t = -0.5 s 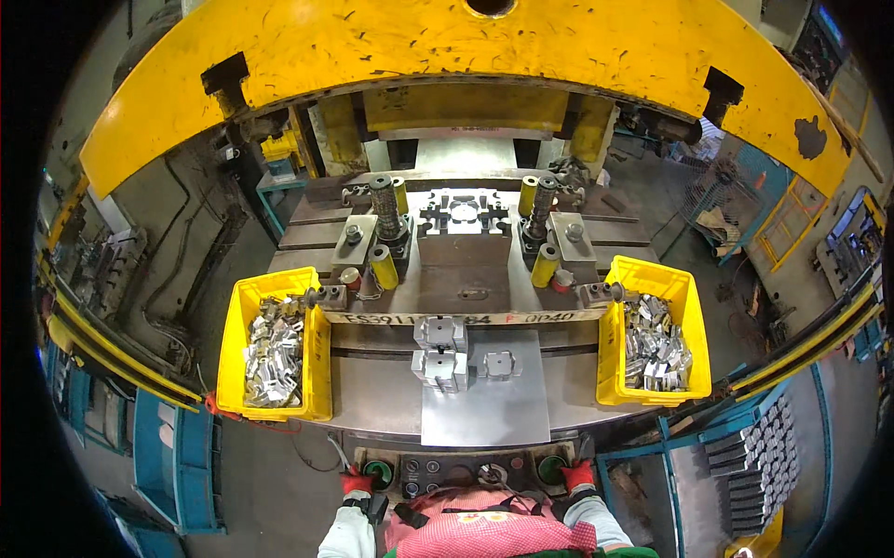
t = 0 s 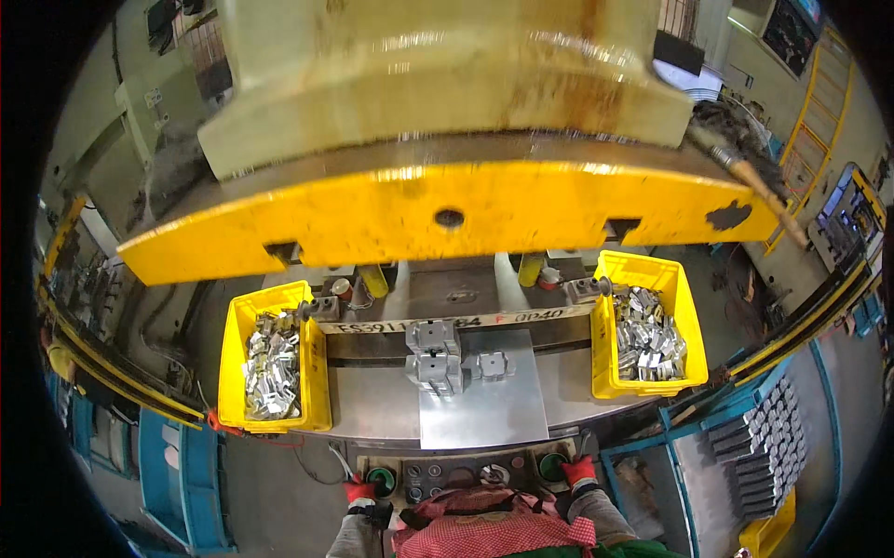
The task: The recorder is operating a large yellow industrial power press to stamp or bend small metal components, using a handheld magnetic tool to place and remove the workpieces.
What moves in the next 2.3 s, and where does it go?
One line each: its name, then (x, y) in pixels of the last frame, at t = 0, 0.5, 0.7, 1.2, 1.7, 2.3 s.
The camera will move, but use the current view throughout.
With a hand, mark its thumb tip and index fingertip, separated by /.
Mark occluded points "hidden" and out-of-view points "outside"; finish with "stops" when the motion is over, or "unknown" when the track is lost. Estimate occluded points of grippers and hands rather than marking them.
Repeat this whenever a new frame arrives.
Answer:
metal pick-up tool: (344, 465) (352, 473) (286, 458) (432, 228) (272, 401) (301, 421)
metal pick-up tool: (587, 444) (597, 451) (682, 409) (470, 222) (647, 363) (524, 296)
left hand: (377, 482)/(348, 481) (360, 486)/(354, 492) (315, 483)/(306, 480) (429, 252)/(419, 257) (289, 420)/(285, 418) (318, 454)/(322, 446)
right hand: (559, 465)/(584, 458) (584, 456)/(593, 456) (648, 416)/(657, 414) (468, 247)/(477, 238) (630, 393)/(649, 375) (521, 340)/(523, 322)

